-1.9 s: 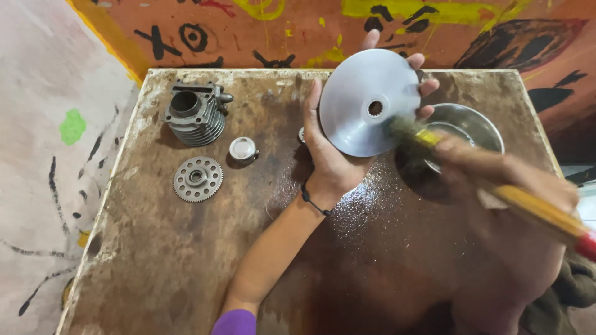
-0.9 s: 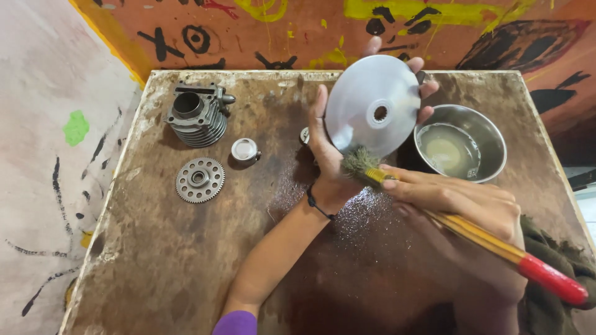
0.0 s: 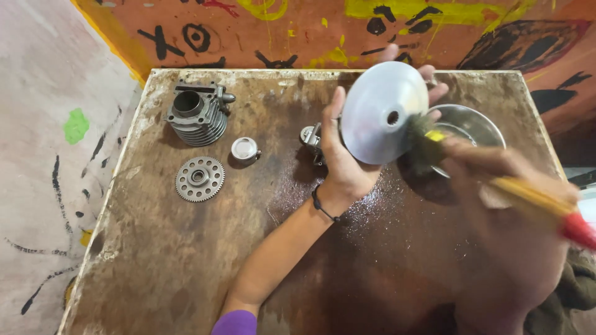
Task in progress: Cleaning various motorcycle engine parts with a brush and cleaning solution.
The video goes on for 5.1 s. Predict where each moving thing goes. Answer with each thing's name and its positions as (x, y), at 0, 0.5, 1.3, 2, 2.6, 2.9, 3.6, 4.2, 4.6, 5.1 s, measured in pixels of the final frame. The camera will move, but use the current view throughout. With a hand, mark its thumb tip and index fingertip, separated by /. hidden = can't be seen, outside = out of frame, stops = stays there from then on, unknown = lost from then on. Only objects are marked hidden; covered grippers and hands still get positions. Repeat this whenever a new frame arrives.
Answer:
silver finned pulley disc: (385, 113) (415, 133) (413, 134) (397, 123) (377, 113) (392, 118) (376, 115) (379, 115) (413, 138) (401, 127)
yellow paintbrush with red tip: (498, 181) (515, 166) (504, 166) (468, 213) (489, 170) (468, 206) (482, 203) (477, 208) (523, 153) (500, 183)
left hand: (333, 87)/(393, 53) (397, 97)/(445, 94) (396, 100)/(446, 86) (374, 87)/(423, 81) (337, 83)/(388, 62) (351, 91)/(403, 75) (326, 94)/(380, 68) (325, 88)/(384, 67) (382, 99)/(434, 106) (363, 88)/(418, 82)
right hand: (451, 159)/(460, 151) (499, 162)/(514, 162) (482, 159)/(506, 159) (413, 199)/(411, 182) (442, 152)/(447, 136) (411, 193)/(414, 173) (431, 177)/(436, 166) (445, 213)/(438, 189) (502, 146)/(515, 140) (467, 183)/(466, 165)

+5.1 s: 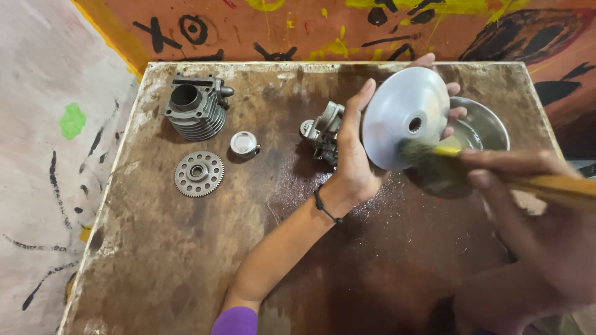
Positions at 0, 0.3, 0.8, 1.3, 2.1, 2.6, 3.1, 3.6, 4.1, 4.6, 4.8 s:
silver finned pulley disc: (406, 118) (414, 128) (423, 140) (423, 146) (421, 145) (423, 132) (413, 143) (420, 136) (399, 116) (383, 107) (392, 111)
yellow paintbrush with red tip: (508, 175) (535, 131) (534, 139) (525, 154) (536, 141) (497, 193) (511, 166) (522, 163) (447, 245) (490, 208) (475, 218)
left hand: (368, 78)/(424, 72) (380, 94)/(436, 84) (402, 103)/(445, 105) (409, 106)/(456, 102) (409, 103)/(456, 118) (399, 90)/(457, 89) (412, 107)/(449, 94) (405, 100)/(461, 91) (363, 83)/(418, 73) (328, 87)/(385, 59) (329, 91)/(376, 77)
right hand: (473, 175)/(473, 157) (517, 125)/(523, 114) (529, 130)/(532, 121) (517, 153)/(515, 136) (528, 142)/(531, 133) (447, 187)/(461, 177) (510, 169)/(513, 156) (500, 187)/(506, 180) (473, 162)/(475, 155) (468, 162)/(471, 160) (436, 194)/(440, 179)

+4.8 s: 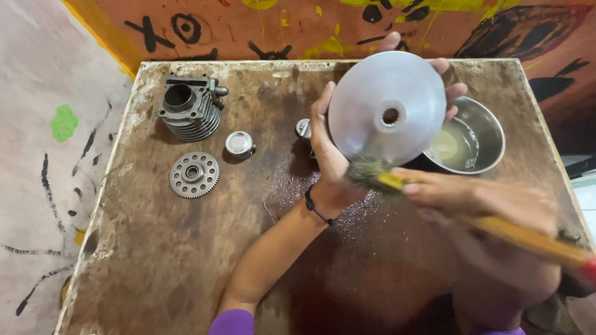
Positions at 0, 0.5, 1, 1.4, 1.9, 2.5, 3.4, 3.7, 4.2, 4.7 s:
silver finned pulley disc: (387, 109) (401, 114) (382, 107) (410, 127) (391, 117) (388, 114) (388, 111) (379, 109) (392, 118) (380, 108)
yellow paintbrush with red tip: (470, 216) (522, 140) (464, 217) (523, 123) (479, 179) (475, 200) (496, 151) (467, 211) (491, 178) (500, 159)
left hand: (324, 89)/(371, 74) (341, 87)/(400, 81) (328, 82)/(383, 58) (377, 91)/(428, 89) (349, 89)/(401, 70) (342, 81)/(401, 69) (339, 86)/(376, 75) (333, 83)/(378, 73) (350, 88)/(390, 79) (341, 88)/(374, 73)
right hand: (432, 191)/(435, 177) (542, 147)/(534, 137) (410, 196)/(407, 183) (526, 124)/(526, 117) (459, 178)/(458, 162) (438, 193)/(439, 179) (480, 143)/(484, 131) (418, 169)/(418, 161) (444, 143)/(455, 144) (477, 149)/(482, 146)

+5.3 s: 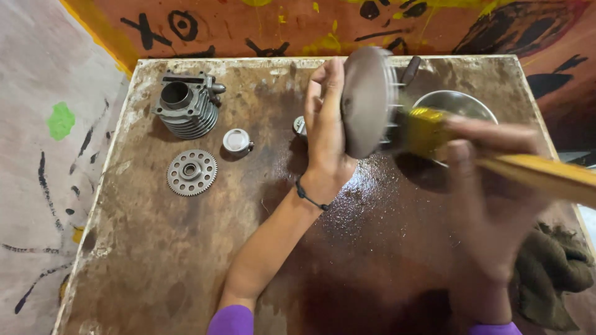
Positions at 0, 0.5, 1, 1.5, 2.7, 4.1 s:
silver finned pulley disc: (371, 102) (385, 107) (401, 110) (401, 113) (404, 113) (397, 115)
yellow paintbrush with red tip: (494, 158) (446, 158) (500, 161) (497, 180) (480, 193) (488, 169)
left hand: (334, 72)/(347, 66) (350, 73)/(393, 43) (356, 78)/(425, 63) (350, 86)/(402, 82) (355, 89)/(408, 82) (362, 93)/(420, 65)
right hand: (457, 138)/(466, 134) (408, 122)/(416, 109) (451, 129)/(463, 131) (448, 136)/(455, 142) (429, 151)/(441, 151) (443, 144)/(456, 141)

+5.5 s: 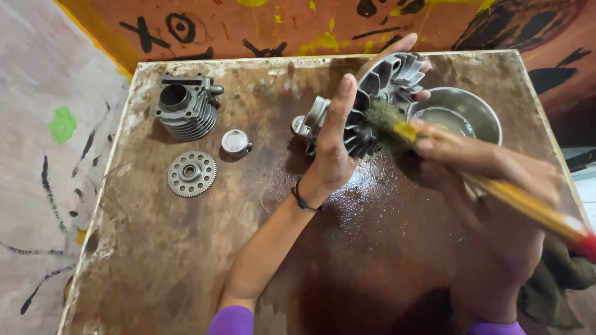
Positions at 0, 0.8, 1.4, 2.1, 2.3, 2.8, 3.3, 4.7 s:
silver finned pulley disc: (384, 103) (381, 101) (369, 97) (372, 99) (370, 104) (367, 97) (370, 105) (307, 82)
yellow paintbrush with red tip: (480, 179) (466, 193) (462, 174) (456, 153) (470, 153) (458, 155) (470, 139) (534, 100)
left hand: (344, 78)/(402, 56) (331, 84)/(390, 44) (323, 87)/(373, 48) (331, 90)/(376, 53) (329, 93)/(376, 57) (319, 87)/(372, 55) (328, 89)/(374, 58) (238, 91)/(268, 65)
right hand: (420, 155)/(432, 141) (410, 171)/(417, 163) (423, 164)/(434, 156) (434, 144)/(455, 141) (433, 131)/(447, 124) (432, 148)/(448, 145) (452, 126)/(475, 129) (524, 95)/(535, 81)

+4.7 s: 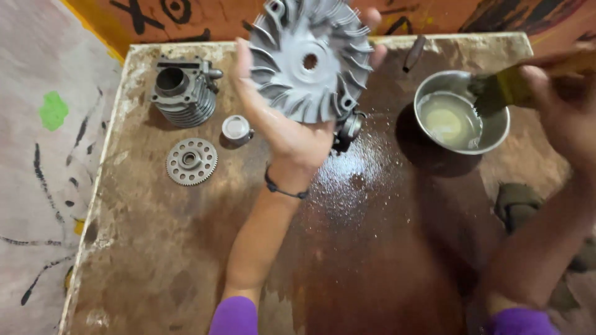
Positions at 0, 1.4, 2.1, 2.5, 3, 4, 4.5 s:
silver finned pulley disc: (309, 60) (263, 44) (277, 44) (291, 46) (323, 56) (390, 85) (384, 87)
yellow paintbrush with red tip: (545, 79) outside (532, 83) (575, 19) (551, 58) (476, 185) (457, 207)
left hand: (236, 69)/(267, 42) (183, 34)/outside (199, 29)/outside (218, 25)/outside (268, 26)/(332, 1) (351, 54)/(415, 33) (332, 76)/(394, 30)
right hand: (534, 74)/(547, 59) (592, 64)/outside (492, 94)/(497, 99) (558, 63)/(553, 59) unknown

